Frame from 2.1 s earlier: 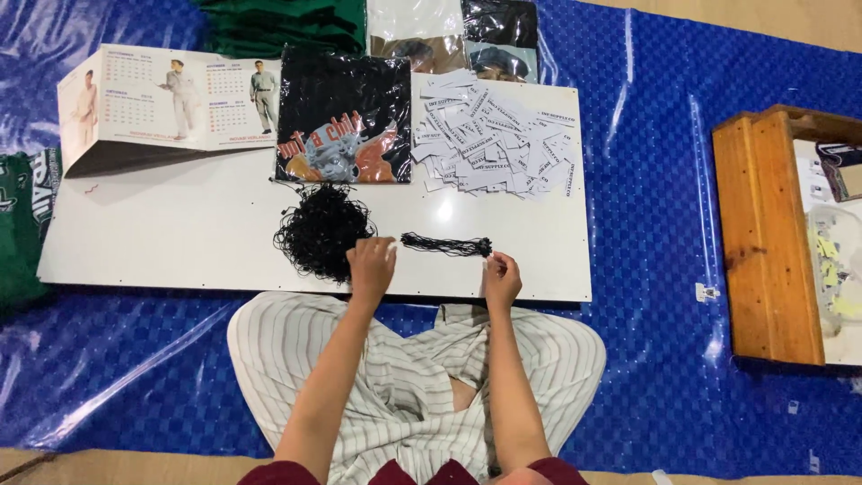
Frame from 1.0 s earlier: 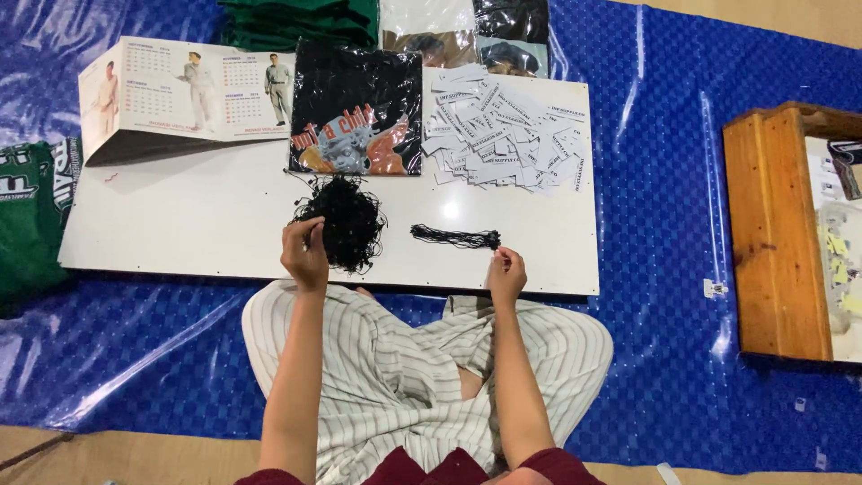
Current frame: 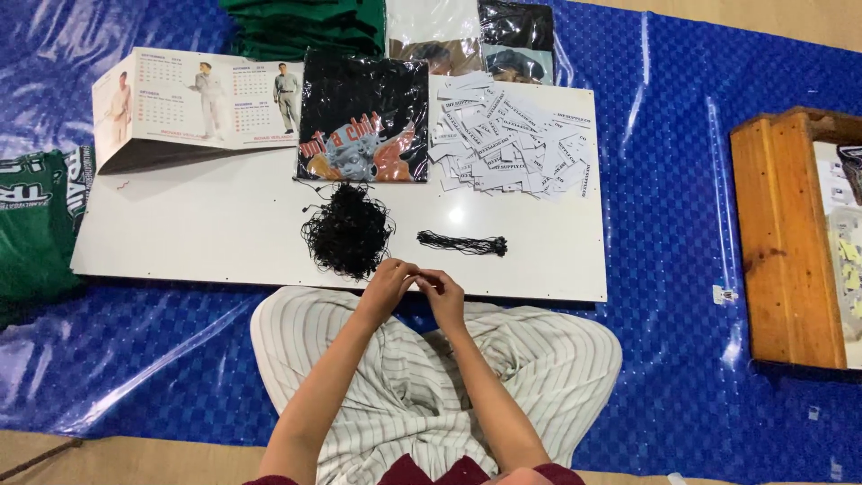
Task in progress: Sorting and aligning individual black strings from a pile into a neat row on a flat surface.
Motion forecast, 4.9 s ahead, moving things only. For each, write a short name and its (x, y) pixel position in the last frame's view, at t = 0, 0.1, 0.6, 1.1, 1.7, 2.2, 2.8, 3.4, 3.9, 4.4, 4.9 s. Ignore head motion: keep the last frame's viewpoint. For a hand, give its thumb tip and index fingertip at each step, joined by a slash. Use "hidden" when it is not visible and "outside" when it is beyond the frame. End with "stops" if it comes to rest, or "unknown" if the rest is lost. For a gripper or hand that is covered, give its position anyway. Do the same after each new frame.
single black string: hidden hidden hidden hidden hidden hidden hidden hidden (390, 253) (393, 265) (461, 249)
left hand: (418, 278)/(416, 272) (420, 279)/(417, 274) (391, 257)/(396, 252) (366, 234)/(372, 231) (323, 218)/(328, 216) (347, 223)/(340, 215) (365, 245)/(361, 235) (371, 246)/(367, 243) (413, 262)/(416, 258) (438, 288)/(441, 282) (419, 249)/(419, 246)
right hand: (417, 279)/(420, 270) (420, 277)/(421, 273) (454, 278)/(450, 279) (423, 294)/(422, 297) (452, 283)/(448, 280) (490, 278)/(488, 273) (484, 279)/(483, 273) (484, 279)/(482, 273) (459, 283)/(458, 273) (440, 289)/(438, 287) (506, 255)/(504, 252)

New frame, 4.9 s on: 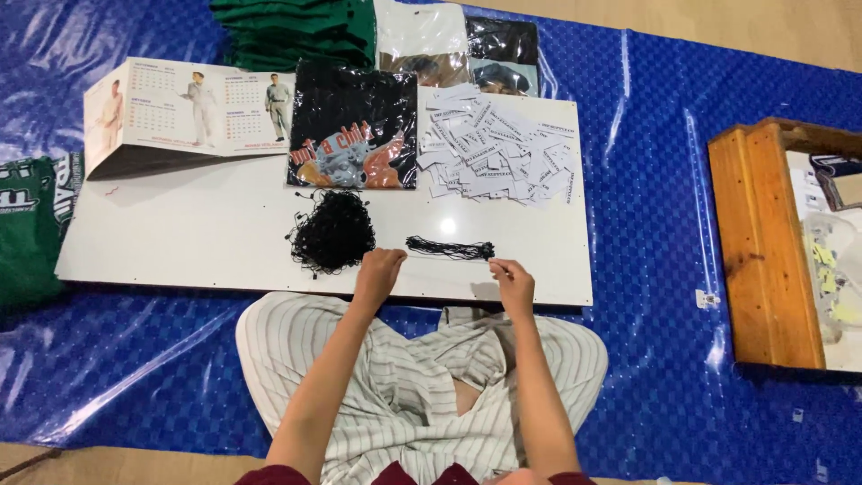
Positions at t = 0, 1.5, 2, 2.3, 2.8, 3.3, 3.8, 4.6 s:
single black string: hidden hidden hidden hidden hidden (382, 225) (444, 271) (454, 246)
left hand: (407, 258)/(406, 255) (413, 250)/(411, 247) (366, 218)/(362, 216) (357, 225)/(348, 221) (350, 214)/(344, 224) (388, 220)/(384, 218) (447, 273)/(446, 270) (415, 241)/(414, 241)
right hand: (493, 263)/(490, 260) (492, 252)/(493, 253) (503, 252)/(501, 248) (504, 252)/(501, 248) (505, 252)/(502, 247) (482, 245)/(485, 238) (446, 274)/(447, 268) (495, 246)/(498, 248)

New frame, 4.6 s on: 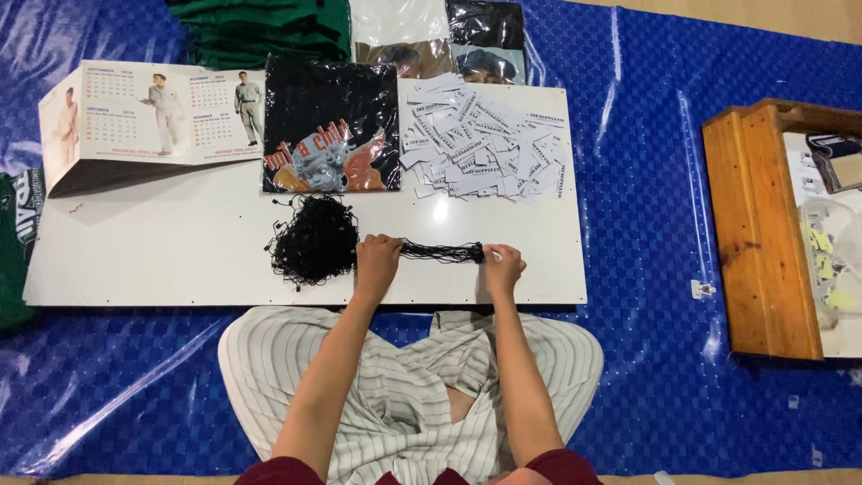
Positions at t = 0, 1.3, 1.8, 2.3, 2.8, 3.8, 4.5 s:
single black string: hidden hidden (388, 246) (439, 273) (439, 251) hidden hidden
left hand: (400, 246)/(400, 245) (339, 195)/(329, 193) (386, 251)/(386, 244) (431, 276)/(428, 271) (397, 251)/(396, 251) (385, 249)/(385, 239) (282, 233)/(279, 230)
right hand: (484, 245)/(488, 247) (485, 251)/(489, 247) (439, 260)/(440, 248) (454, 269)/(453, 267) (485, 255)/(484, 256) stops

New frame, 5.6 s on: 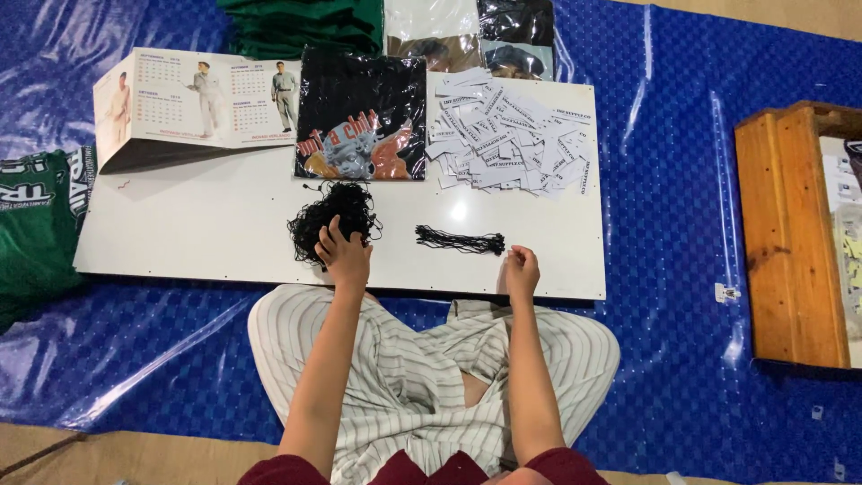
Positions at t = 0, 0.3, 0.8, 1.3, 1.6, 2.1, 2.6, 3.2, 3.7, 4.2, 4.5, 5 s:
single black string: hidden hidden (386, 242) (414, 269) (445, 264) (462, 240) (459, 239) hidden hidden hidden hidden hidden
left hand: (370, 248)/(357, 239) (371, 247)/(364, 242) (405, 254)/(403, 248) (438, 279)/(434, 276) (427, 265)/(425, 261) (421, 240)/(420, 237) (421, 239)/(421, 237) (436, 256)/(441, 226) (430, 241)/(429, 237) (427, 242)/(423, 242) stops
right hand: (511, 252)/(512, 248) (510, 252)/(513, 248) (514, 253)/(515, 247) (440, 277)/(437, 272) (474, 263)/(474, 261) (505, 246)/(507, 244) (503, 242)/(504, 241) (481, 251)/(487, 228) (490, 251)/(484, 242) (492, 248)/(487, 244) (486, 250)/(485, 240) (490, 264)/(491, 236)

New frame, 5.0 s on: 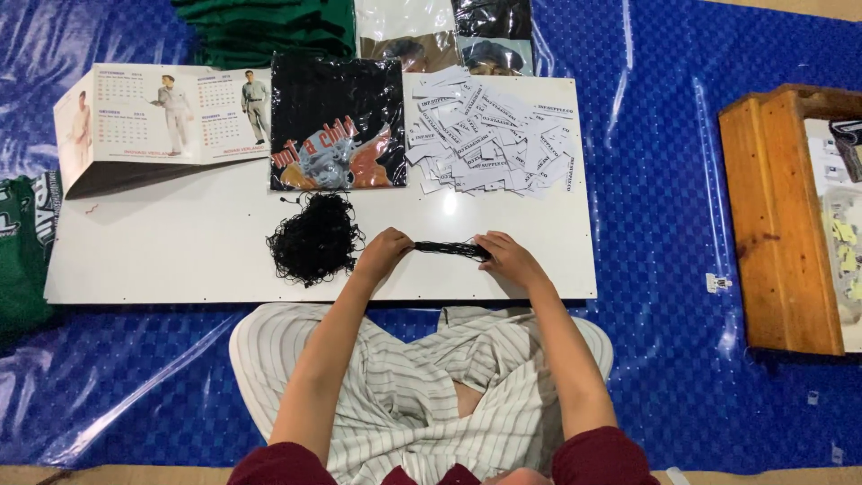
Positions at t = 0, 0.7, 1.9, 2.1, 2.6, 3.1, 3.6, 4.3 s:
left hand: (411, 249)/(408, 248) (410, 249)/(408, 248) (412, 249)/(409, 249) (412, 249)/(409, 249) (414, 248)/(410, 248) (409, 247)/(409, 245) (407, 251)/(411, 236) (363, 232)/(352, 226)
right hand: (477, 268)/(477, 239) (484, 253)/(478, 246) (477, 258)/(474, 251) (478, 257)/(475, 251) (479, 256)/(475, 251) (482, 257)/(476, 251) (478, 257)/(476, 250) (450, 268)/(444, 268)

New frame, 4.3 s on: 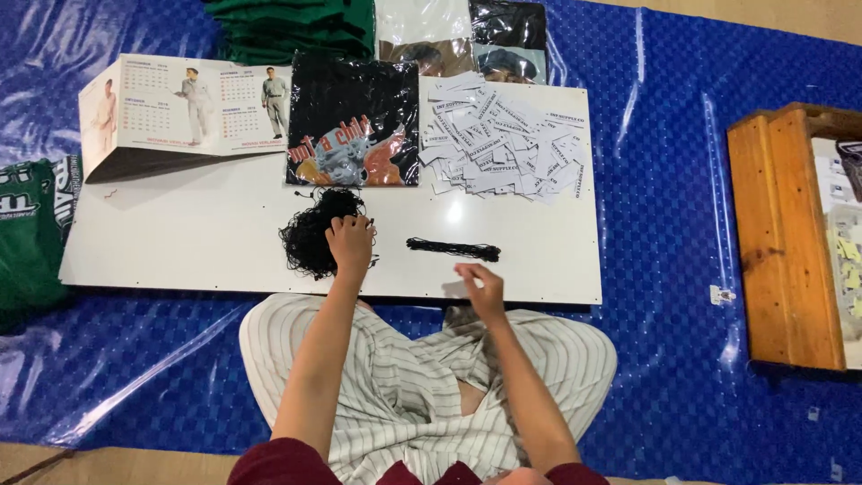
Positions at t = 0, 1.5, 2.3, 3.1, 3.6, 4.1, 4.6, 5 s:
single black string: hidden (425, 273) (425, 271) (442, 276) (454, 244) (454, 242) (455, 242) hidden
single black string: hidden (446, 276) (460, 273) (466, 267) stops
left hand: (373, 230)/(364, 224) (412, 276)/(412, 272) (405, 270)/(404, 268) (413, 277)/(414, 274) (410, 250)/(411, 244) (412, 240)/(412, 238) (414, 244)/(413, 235) (434, 280)/(431, 265)
right hand: (460, 268)/(454, 268) (457, 277)/(459, 270) (490, 275)/(496, 261) (492, 277)/(489, 271) (498, 253)/(500, 250) (498, 249)/(502, 243) (499, 250)/(503, 245) (495, 255)/(497, 251)

